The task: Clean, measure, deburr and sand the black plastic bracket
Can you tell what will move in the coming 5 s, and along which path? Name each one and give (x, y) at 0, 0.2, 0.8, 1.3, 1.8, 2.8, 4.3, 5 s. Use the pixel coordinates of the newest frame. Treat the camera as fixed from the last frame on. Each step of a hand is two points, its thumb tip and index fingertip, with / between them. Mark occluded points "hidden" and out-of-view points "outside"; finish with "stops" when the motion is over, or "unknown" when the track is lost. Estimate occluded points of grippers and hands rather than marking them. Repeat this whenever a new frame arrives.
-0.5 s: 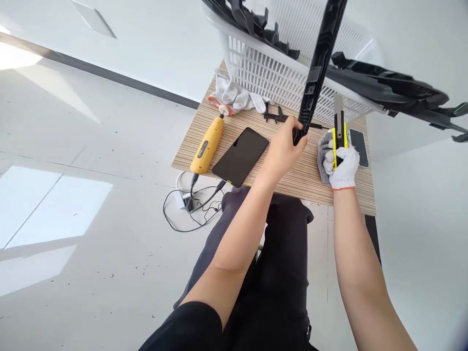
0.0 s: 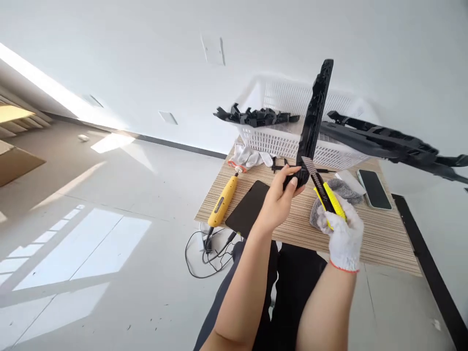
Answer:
long black plastic bracket: (313, 119) (311, 127) (305, 134) (305, 144) (303, 149) (307, 142) stops
yellow utility knife: (324, 193) (347, 203) (322, 205) (314, 204) (326, 207) (318, 209) (317, 214) (322, 200)
left hand: (298, 178)/(299, 171) (307, 182)/(301, 168) (299, 190)/(292, 177) (289, 198)/(284, 185) (297, 198)/(291, 184) (295, 199)/(291, 186) (300, 196)/(298, 182) (299, 197)/(296, 182)
right hand: (325, 212)/(329, 195) (341, 226)/(347, 204) (326, 223)/(324, 202) (325, 219)/(321, 203) (335, 223)/(334, 215) (330, 223)/(328, 214) (320, 227)/(315, 206) (320, 216)/(317, 208)

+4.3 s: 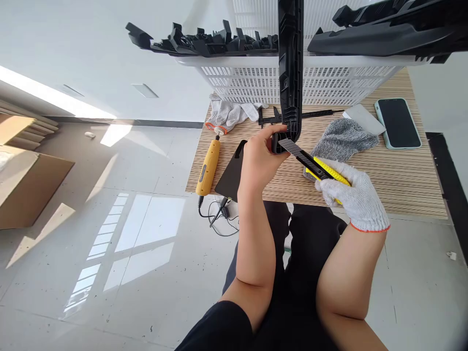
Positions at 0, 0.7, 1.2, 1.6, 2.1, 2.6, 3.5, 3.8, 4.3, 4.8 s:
long black plastic bracket: (290, 54) (291, 59) (293, 63) (341, 28) (294, 16) (288, 42) (282, 65) (284, 66) (281, 65) (274, 69)
yellow utility knife: (316, 166) (322, 148) (306, 157) (340, 157) (314, 164) (322, 161) (336, 143) (331, 144) (330, 144) (319, 154)
left hand: (294, 148)/(289, 130) (292, 149)/(286, 131) (286, 158)/(284, 142) (292, 164)/(297, 145) (291, 158)/(287, 138) (299, 153)/(291, 136) (299, 149)/(291, 132) (297, 151)/(290, 134) (292, 150)/(284, 134) (288, 151)/(279, 134)
right hand: (319, 181)/(314, 157) (319, 168)/(316, 159) (306, 166)/(306, 167) (321, 167)/(314, 165) (318, 173)/(317, 172) (321, 175)/(320, 157) (330, 170)/(330, 155) (329, 168)/(328, 153) (327, 165)/(328, 159) (321, 169)/(322, 164)

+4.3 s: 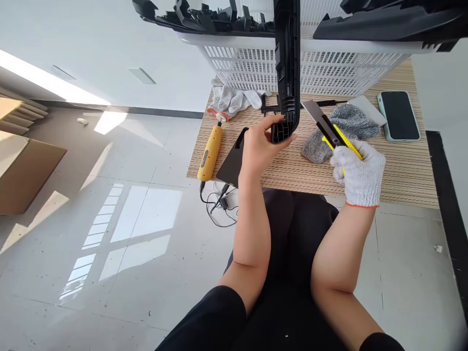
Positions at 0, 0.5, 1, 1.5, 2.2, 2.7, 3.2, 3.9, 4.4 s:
long black plastic bracket: (287, 49) (280, 53) (271, 58) (270, 61) (280, 60) (265, 48) (265, 21) (277, 33) (287, 30)
yellow utility knife: (332, 134) (320, 143) (316, 145) (315, 148) (316, 149) (317, 138) (364, 137) (324, 154) (331, 154)
left hand: (294, 138)/(287, 122) (290, 140)/(282, 122) (286, 137)/(279, 119) (282, 140)/(276, 122) (284, 143)/(281, 124) (290, 144)/(284, 128) (294, 150)/(293, 131) (298, 150)/(293, 132) (295, 159)/(290, 138)
right hand: (328, 154)/(329, 149) (321, 158)/(323, 154) (320, 158)/(322, 152) (319, 159)/(321, 155) (321, 161)/(322, 156) (323, 152)/(327, 152) (330, 157)/(338, 161) (322, 167)/(334, 172) (325, 169)/(334, 170)

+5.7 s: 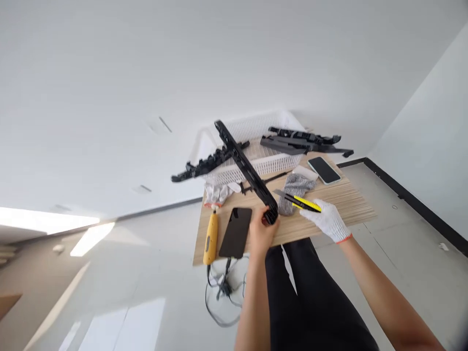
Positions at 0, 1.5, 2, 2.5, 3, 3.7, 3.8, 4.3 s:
long black plastic bracket: (246, 168) (240, 167) (240, 168) (238, 168) (237, 166) (237, 166) (239, 169) (238, 173)
yellow utility knife: (300, 202) (297, 213) (296, 211) (296, 211) (297, 212) (294, 205) stops

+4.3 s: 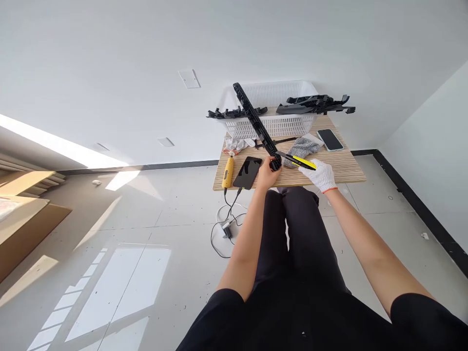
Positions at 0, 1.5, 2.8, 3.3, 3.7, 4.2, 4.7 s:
long black plastic bracket: (256, 123) (268, 116) (276, 119) (266, 133) (266, 138) (264, 140) (270, 140)
left hand: (282, 167)/(276, 161) (284, 163)/(279, 160) (273, 157)/(271, 154) (270, 152)/(272, 166) (272, 157)/(271, 160) (262, 150)/(272, 163) (268, 152)/(275, 159)

